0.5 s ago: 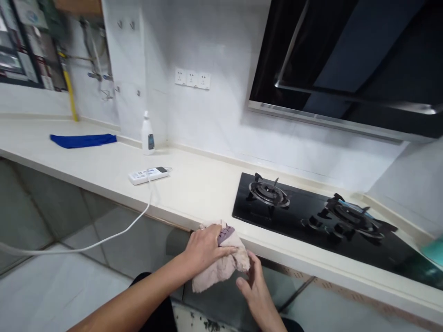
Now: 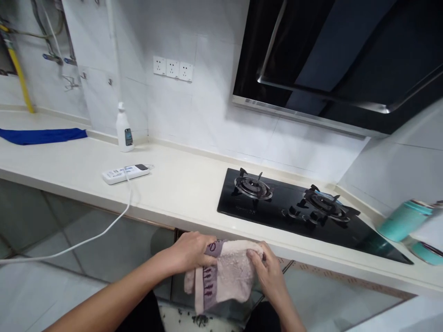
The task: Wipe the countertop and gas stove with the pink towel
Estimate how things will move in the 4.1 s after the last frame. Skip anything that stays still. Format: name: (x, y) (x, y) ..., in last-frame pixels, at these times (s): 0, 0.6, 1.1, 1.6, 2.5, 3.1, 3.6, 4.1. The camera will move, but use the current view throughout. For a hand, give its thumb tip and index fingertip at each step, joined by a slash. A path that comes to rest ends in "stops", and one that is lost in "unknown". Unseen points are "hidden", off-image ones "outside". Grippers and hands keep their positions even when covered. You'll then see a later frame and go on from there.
pink towel with purple stripe: (225, 272) (249, 233) (244, 220) (171, 212) (375, 261) (301, 230) (228, 213) (204, 198)
left hand: (212, 263)/(213, 251) (240, 210)/(233, 199) (180, 196)/(180, 197) (162, 186)/(159, 188) (170, 192)/(165, 194) (172, 194)/(167, 194) (170, 194)/(168, 197) (197, 194)/(199, 190)
right hand: (250, 249)/(250, 256) (276, 209)/(278, 204) (241, 216)/(249, 203) (157, 227)/(159, 202) (377, 256)/(370, 258) (298, 225)/(299, 222) (221, 207)/(224, 200) (203, 185)/(202, 179)

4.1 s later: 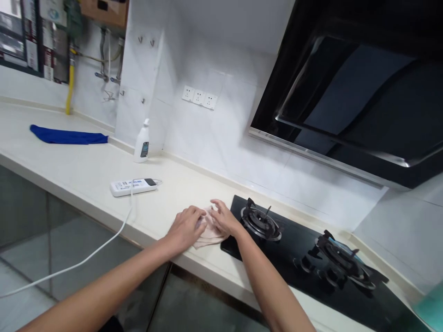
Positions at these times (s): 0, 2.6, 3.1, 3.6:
pink towel with purple stripe: (210, 228) (203, 222) (186, 189) (185, 190)
left hand: (203, 222)/(206, 217) (219, 232)/(220, 222) (199, 192)/(197, 187) (200, 192)/(195, 187)
right hand: (211, 211)/(210, 204) (217, 260)/(213, 266) unknown

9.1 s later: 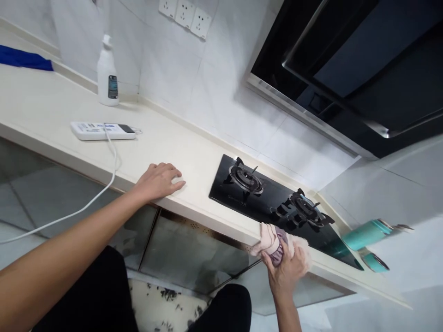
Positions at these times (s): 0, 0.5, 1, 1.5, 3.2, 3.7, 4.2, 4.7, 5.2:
pink towel with purple stripe: (280, 245) (186, 204) (230, 222) (346, 278) (232, 228) (178, 211) (53, 159) (149, 198) (252, 242)
left hand: (183, 181)/(180, 178) (181, 174)/(177, 174) (177, 171)/(172, 172) (180, 174)/(174, 172) (232, 237)/(242, 225) (178, 224)/(185, 206) (64, 172)/(73, 150) (149, 208)/(159, 188) (248, 246)/(255, 238)
right hand: (264, 250)/(280, 239) (171, 212)/(170, 196) (226, 232)/(220, 222) (341, 282)/(346, 263) (272, 226)/(271, 221) unknown

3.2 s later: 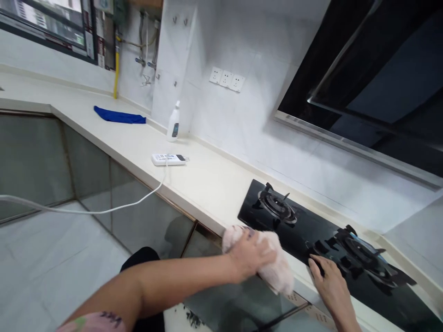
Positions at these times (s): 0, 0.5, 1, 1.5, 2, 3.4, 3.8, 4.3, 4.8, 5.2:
pink towel with purple stripe: (262, 255) (212, 226) (142, 176) (192, 211) (285, 277) (241, 243) (288, 273) (232, 230) (256, 214) (259, 211)
left hand: (261, 264)/(273, 253) (211, 239)/(218, 222) (145, 185)/(153, 170) (191, 219)/(199, 203) (280, 279)/(289, 273) (245, 254)/(253, 239) (302, 283)/(303, 275) (231, 230)/(243, 223) (261, 225)/(260, 204) (274, 220)/(269, 210)

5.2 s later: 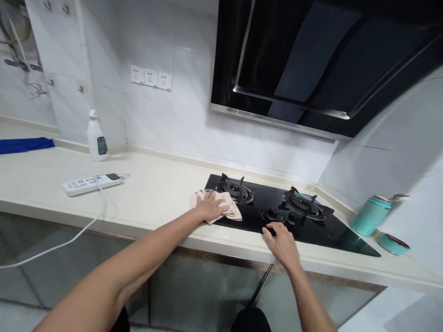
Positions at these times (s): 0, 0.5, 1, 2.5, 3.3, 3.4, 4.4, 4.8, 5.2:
pink towel with purple stripe: (216, 206) (253, 222) (255, 217) hidden (228, 219) (221, 221) (329, 245) (210, 227) (208, 236)
left hand: (230, 209)/(226, 201) (263, 224)/(261, 214) (263, 213)/(264, 214) (175, 214)/(176, 213) (176, 214)/(177, 214) (176, 214)/(177, 213) (177, 212)/(177, 210) (177, 210)/(177, 210) (174, 205)/(172, 208)
right hand: (265, 229)/(265, 228) (285, 224)/(278, 224) (299, 231)/(299, 236) unknown

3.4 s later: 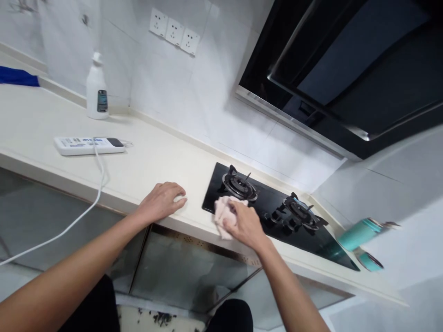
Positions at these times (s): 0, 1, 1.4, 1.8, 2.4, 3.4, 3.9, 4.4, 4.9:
pink towel with purple stripe: (229, 216) (322, 255) (218, 220) (215, 228) (347, 271) (196, 250) (226, 240) (198, 212) (202, 212)
left hand: (184, 199)/(184, 198) (186, 197)/(184, 195) (186, 195)/(183, 195) (183, 189)/(178, 191) (185, 193)/(180, 192) (185, 196)/(183, 196) (185, 197)/(183, 197) (175, 194)/(182, 191) (214, 202)/(216, 198)
right hand: (225, 221)/(227, 207) (313, 246)/(322, 247) (209, 228)/(218, 218) (211, 247)/(217, 223) (329, 258)/(342, 258) (206, 236)/(194, 235) (242, 218)/(218, 212) (247, 218)/(247, 214) (257, 226)/(255, 223)

